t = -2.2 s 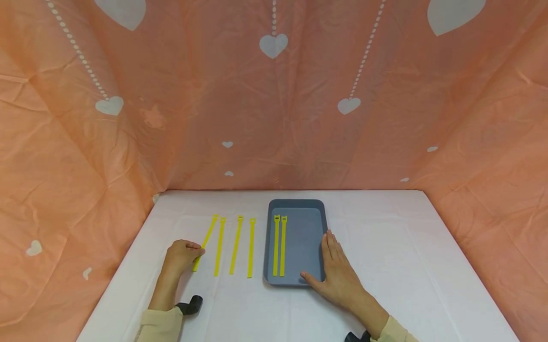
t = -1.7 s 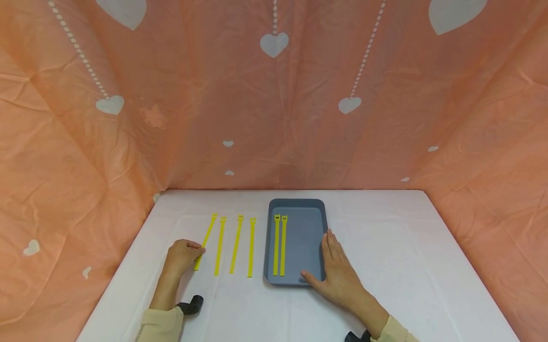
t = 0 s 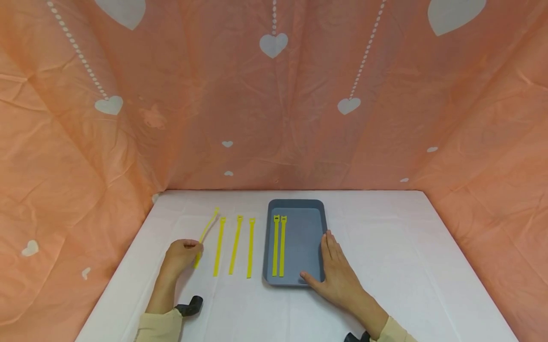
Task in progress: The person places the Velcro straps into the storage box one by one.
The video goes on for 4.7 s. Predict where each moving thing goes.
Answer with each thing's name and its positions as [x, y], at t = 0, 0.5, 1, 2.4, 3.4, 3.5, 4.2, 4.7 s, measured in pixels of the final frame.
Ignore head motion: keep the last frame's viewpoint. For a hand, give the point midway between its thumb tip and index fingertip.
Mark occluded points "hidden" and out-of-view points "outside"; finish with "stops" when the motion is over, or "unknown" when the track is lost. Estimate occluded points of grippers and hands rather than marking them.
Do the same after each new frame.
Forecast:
yellow Velcro strap: [203, 238] [198, 234] [199, 232] [229, 225] [269, 227] [273, 228] [289, 235] [297, 238]
left hand: [197, 247] [193, 244] [194, 238] [227, 230] [266, 233] [269, 234] [286, 241] [292, 245]

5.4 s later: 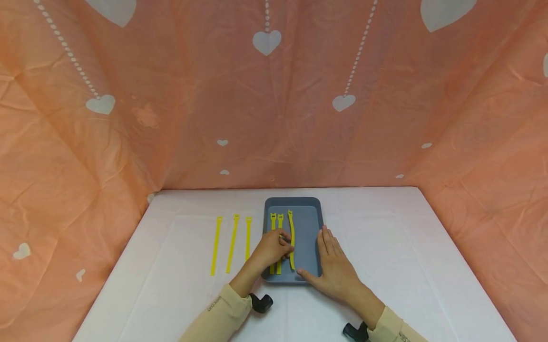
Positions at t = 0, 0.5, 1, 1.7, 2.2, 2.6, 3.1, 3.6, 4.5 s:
left hand: [289, 246] [289, 247] [287, 248] [285, 250] [285, 251] [286, 248] [272, 241] [242, 237] [212, 247]

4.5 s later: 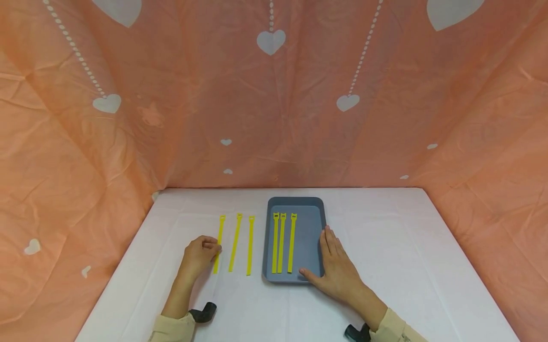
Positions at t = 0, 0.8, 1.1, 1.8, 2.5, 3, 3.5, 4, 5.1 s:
yellow Velcro strap: [219, 244] [219, 244] [219, 244] [220, 244] [219, 244] [220, 244] [220, 243] [219, 242] [246, 230]
left hand: [215, 246] [215, 249] [214, 250] [214, 250] [214, 249] [214, 249] [214, 247] [214, 243] [241, 230]

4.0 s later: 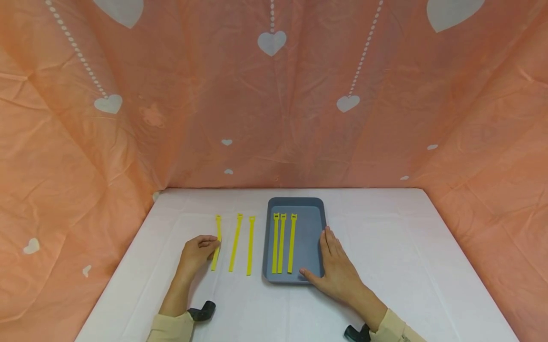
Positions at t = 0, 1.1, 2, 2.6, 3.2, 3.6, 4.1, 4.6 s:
yellow Velcro strap: [219, 242] [246, 230] [280, 229] [293, 233] [302, 234] [306, 239] stops
left hand: [214, 243] [242, 230] [276, 229] [288, 233] [299, 235] [302, 239] [303, 244] [301, 244]

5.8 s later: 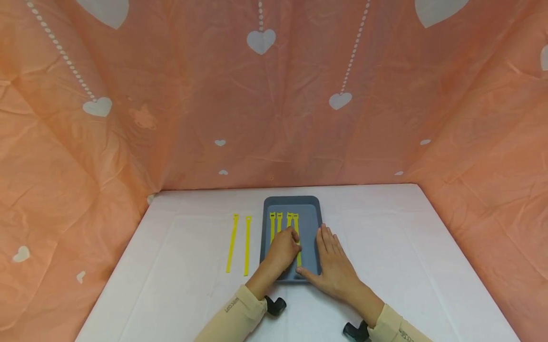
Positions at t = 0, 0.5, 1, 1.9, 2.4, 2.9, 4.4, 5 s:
left hand: [296, 244] [295, 242] [279, 237] [235, 238] [228, 243] [227, 248] stops

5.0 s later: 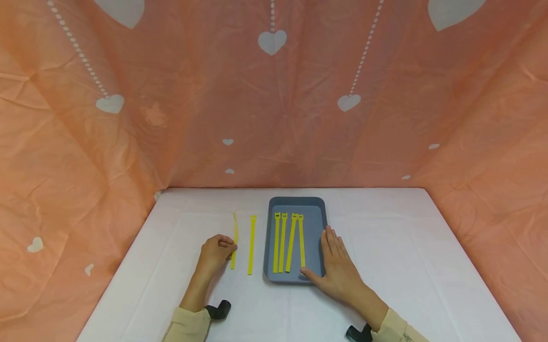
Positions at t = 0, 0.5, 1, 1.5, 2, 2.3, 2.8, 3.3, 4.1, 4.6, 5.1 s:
yellow Velcro strap: [235, 241] [235, 241] [236, 239] [240, 235] [252, 227] [263, 223] [286, 226] [300, 228] [315, 234] [317, 240] [315, 242]
left hand: [230, 246] [229, 245] [231, 241] [236, 233] [248, 225] [260, 223] [281, 225] [296, 227] [311, 234] [313, 242] [311, 244]

